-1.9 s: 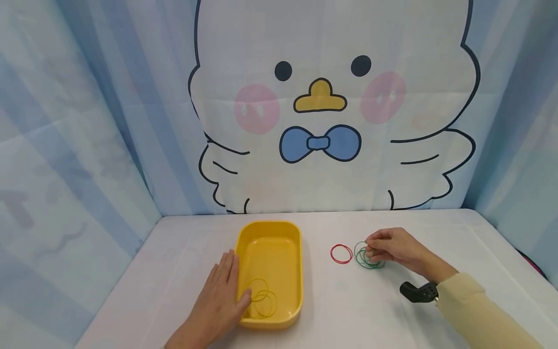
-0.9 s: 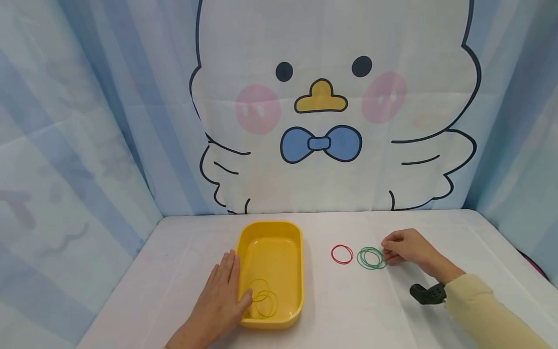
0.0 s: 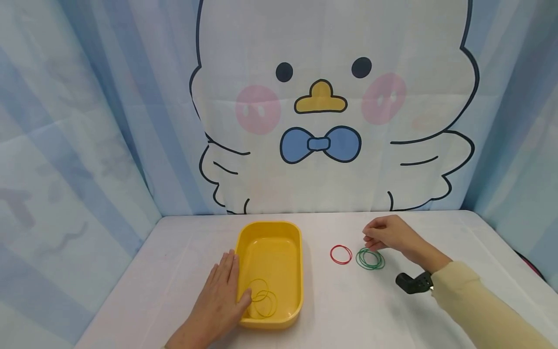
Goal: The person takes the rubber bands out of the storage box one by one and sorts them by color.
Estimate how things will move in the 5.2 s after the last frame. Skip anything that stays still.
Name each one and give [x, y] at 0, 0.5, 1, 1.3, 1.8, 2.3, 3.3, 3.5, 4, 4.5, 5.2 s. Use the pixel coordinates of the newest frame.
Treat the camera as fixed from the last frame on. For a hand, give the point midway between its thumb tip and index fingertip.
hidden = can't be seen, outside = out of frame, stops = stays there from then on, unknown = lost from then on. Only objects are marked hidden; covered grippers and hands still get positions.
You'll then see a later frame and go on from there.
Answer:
right hand: [364, 232] [335, 225] [306, 226] [287, 231] [266, 249] [258, 263] [263, 276] stops

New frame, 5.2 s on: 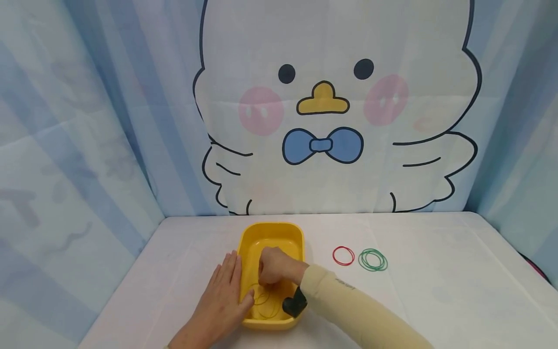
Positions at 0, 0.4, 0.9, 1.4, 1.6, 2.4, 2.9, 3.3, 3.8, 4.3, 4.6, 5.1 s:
yellow rubber band: [260, 293] [261, 292] [264, 292] [265, 287] [265, 284] [284, 264] [304, 260] [317, 265] [337, 279] [350, 287] [355, 289] [356, 290]
right hand: [266, 280] [262, 278] [268, 277] [267, 276] [267, 273] [286, 254] [306, 250] [320, 254] [337, 267] [355, 275] [360, 278] [363, 277]

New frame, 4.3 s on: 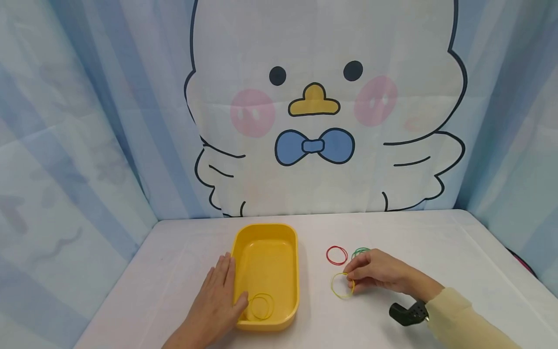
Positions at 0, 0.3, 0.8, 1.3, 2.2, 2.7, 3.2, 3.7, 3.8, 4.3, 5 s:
right hand: [347, 274] [352, 277] [355, 275] [358, 271] [319, 251] [286, 250] [262, 262] [255, 276] [254, 279] [256, 283] [263, 282]

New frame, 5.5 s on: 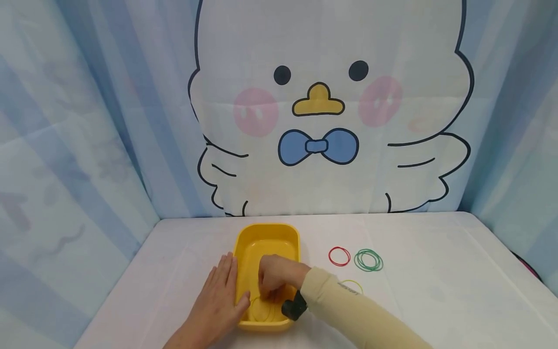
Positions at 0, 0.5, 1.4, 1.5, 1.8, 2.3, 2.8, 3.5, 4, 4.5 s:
yellow rubber band: [264, 306] [264, 306] [265, 305] [265, 305] [267, 299] [265, 301] [265, 300] [264, 290] [268, 283] [276, 274]
right hand: [266, 293] [266, 293] [270, 288] [270, 288] [270, 282] [270, 288] [267, 285] [263, 275] [267, 268] [276, 262]

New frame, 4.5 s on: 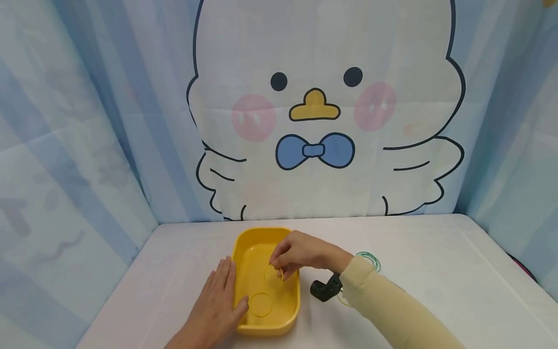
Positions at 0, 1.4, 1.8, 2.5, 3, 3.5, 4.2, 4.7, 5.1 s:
yellow rubber band: [274, 276] [321, 274] [333, 282] [345, 293] stops
right hand: [274, 265] [325, 260] [335, 269] [349, 279] [356, 279] [358, 273] [343, 262] [321, 253] [297, 252]

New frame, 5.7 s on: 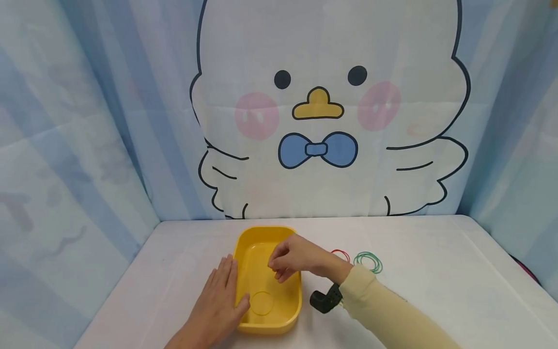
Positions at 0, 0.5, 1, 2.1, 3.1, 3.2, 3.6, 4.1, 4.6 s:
right hand: [272, 265] [261, 278] [263, 284] [267, 284] [265, 289] [267, 289] [262, 286] unknown

